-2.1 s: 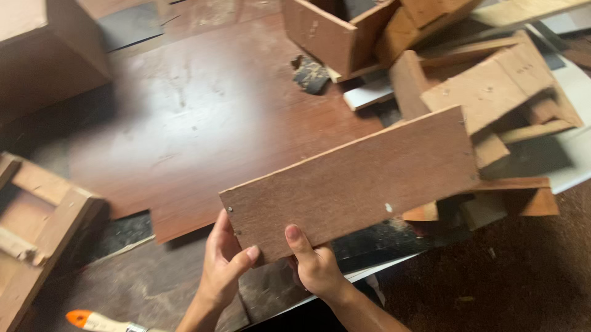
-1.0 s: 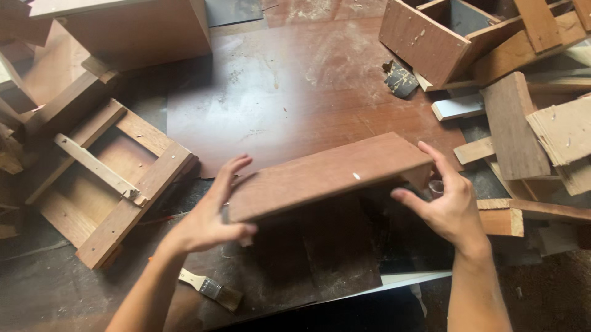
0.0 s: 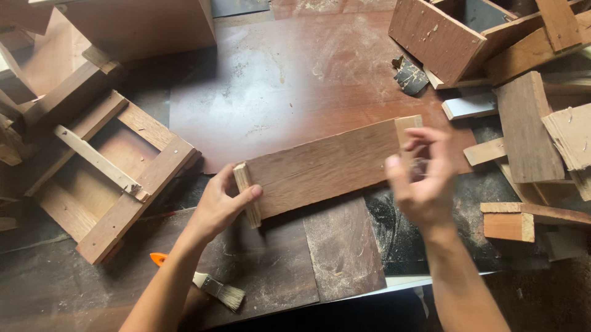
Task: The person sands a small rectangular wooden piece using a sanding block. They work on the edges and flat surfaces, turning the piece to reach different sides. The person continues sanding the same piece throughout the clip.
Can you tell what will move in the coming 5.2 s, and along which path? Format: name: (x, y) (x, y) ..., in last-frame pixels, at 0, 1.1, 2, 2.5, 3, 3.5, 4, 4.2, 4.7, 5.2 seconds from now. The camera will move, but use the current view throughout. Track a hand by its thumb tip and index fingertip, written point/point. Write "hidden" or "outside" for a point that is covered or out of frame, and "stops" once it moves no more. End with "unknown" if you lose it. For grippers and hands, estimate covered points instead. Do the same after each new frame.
long plywood board with two end blocks: (331, 169) (344, 174) (344, 169) (344, 165) (345, 170) (347, 171) (347, 170) (348, 172) stops
folded maroon sandpaper with white backing: (418, 167) (354, 151) (259, 163) (256, 159) (258, 162) (257, 161) (255, 160) (254, 160) (251, 160) (257, 162)
left hand: (260, 188)/(252, 168) (267, 197)/(241, 158) (262, 178)/(248, 182) (263, 179)/(248, 182) (263, 181)/(250, 184) (264, 181)/(252, 183) (261, 182)/(249, 186) (262, 182)/(250, 185) (258, 176)/(249, 178) (259, 179)/(250, 179)
right hand: (397, 158)/(412, 133) (360, 159)/(357, 149) (263, 162)/(256, 160) (264, 167)/(257, 158) (264, 169)/(259, 162) (265, 165)/(258, 159) (265, 168)/(257, 159) (265, 168)/(255, 159) (259, 164)/(252, 155) (261, 162)/(254, 153)

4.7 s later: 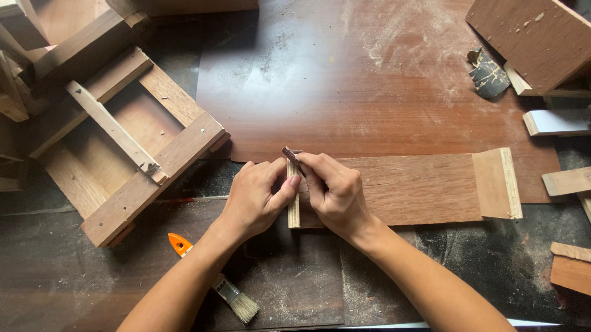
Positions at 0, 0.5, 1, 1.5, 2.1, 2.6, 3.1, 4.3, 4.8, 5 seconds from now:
folded maroon sandpaper with white backing: (295, 161) (301, 163) (302, 160) (299, 159) (298, 151) (304, 165) (299, 149) (296, 159) (294, 153) (293, 150)

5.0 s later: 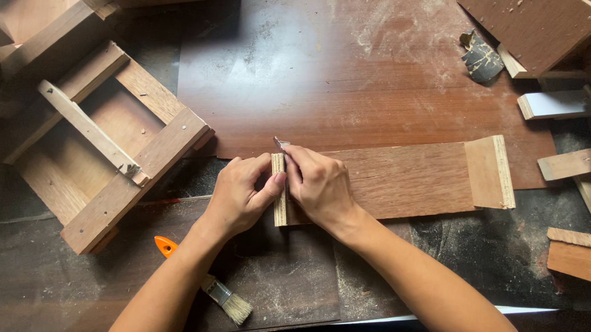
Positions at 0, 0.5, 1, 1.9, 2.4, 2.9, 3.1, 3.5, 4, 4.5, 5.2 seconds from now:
folded maroon sandpaper with white backing: (282, 148) (281, 151) (284, 156) (285, 161) (286, 156) (282, 150) (282, 157) (279, 158) (286, 161) (277, 153) (276, 153)
left hand: (286, 178)/(275, 173) (285, 178)/(275, 173) (284, 180)/(276, 175) (284, 180)/(279, 173) (282, 180)/(277, 172) (284, 181)/(273, 176) (284, 181)/(273, 177) (284, 182)/(275, 174) (279, 165)/(258, 144) (244, 157)/(240, 164) (273, 167)/(282, 139)
right hand: (291, 158)/(286, 148) (291, 162)/(286, 152) (291, 164)/(285, 155) (291, 169)/(285, 162) (292, 171)/(286, 162) (294, 163)/(283, 147) (294, 164)/(280, 151) (294, 161)/(277, 149) (294, 161)/(280, 152) (299, 158)/(296, 130) (297, 191)/(302, 155)

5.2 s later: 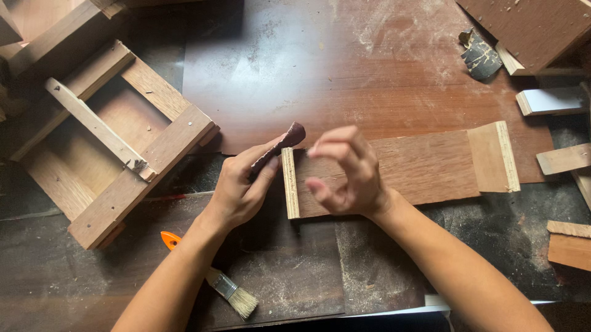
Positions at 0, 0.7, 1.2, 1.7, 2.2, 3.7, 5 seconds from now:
long plywood board with two end blocks: (395, 172) (405, 178) (407, 178) (408, 176) (407, 176) (408, 178) (393, 123)
folded maroon sandpaper with white backing: (279, 148) (288, 154) (292, 155) (292, 153) (290, 153) (291, 152) (297, 149)
left hand: (276, 162)/(285, 134) (281, 172)/(294, 143) (283, 179)/(298, 145) (286, 172)/(297, 142) (282, 177)/(295, 142) (284, 175)/(295, 143) (290, 169)/(302, 141)
right hand: (301, 185)/(305, 149) (284, 223)/(302, 164) (288, 221)/(308, 167) (288, 219)/(308, 166) (288, 218)/(309, 165) (288, 219)/(310, 166) (324, 198)/(316, 163)

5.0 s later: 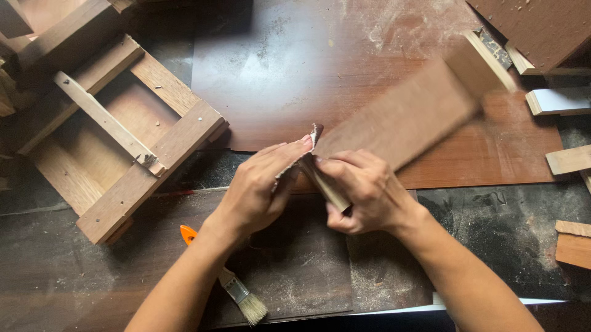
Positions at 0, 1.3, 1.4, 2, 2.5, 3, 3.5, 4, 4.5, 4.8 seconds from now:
long plywood board with two end blocks: (404, 124) (369, 85) (365, 84) (360, 84) (353, 81) (356, 83) (352, 81) (358, 73) (355, 76) (355, 78)
right hand: (331, 200)/(324, 164) (327, 177)/(321, 156) (327, 177)/(321, 155) (333, 168)/(326, 146) (331, 172)/(324, 149) (332, 165)/(326, 146) (331, 167)/(325, 149) (340, 159)/(334, 140) (337, 162)/(333, 143) (339, 163)/(335, 144)

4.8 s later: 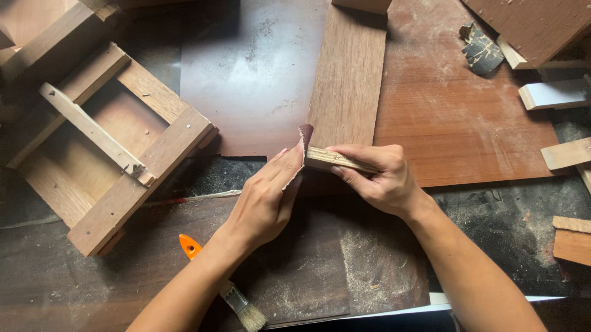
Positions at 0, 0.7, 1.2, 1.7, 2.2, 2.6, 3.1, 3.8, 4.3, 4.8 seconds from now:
long plywood board with two end blocks: (347, 81) (342, 84) (324, 81) (320, 87) (324, 92) (275, 106) (253, 111) (257, 109) stops
folded maroon sandpaper with white backing: (301, 153) (316, 167) (314, 162) (322, 168) (336, 165) (338, 186) (325, 191) (378, 164) (350, 179) (364, 165)
left hand: (295, 177)/(300, 145) (303, 181)/(322, 153) (311, 193)/(319, 152) (313, 205)/(303, 154) (309, 196)/(316, 167) (318, 205)/(319, 173) (311, 206)/(322, 159) (319, 199)/(322, 161) (273, 160)/(251, 133) (311, 209)/(306, 139)
right hand: (334, 167)/(329, 148) (334, 184)/(326, 162) (337, 174)/(334, 143) (344, 169)/(339, 154) (342, 177)/(340, 157) (323, 199)/(325, 183) (315, 211)/(330, 204) (381, 159)/(386, 162) (345, 175)/(374, 139) (363, 157)/(373, 157)

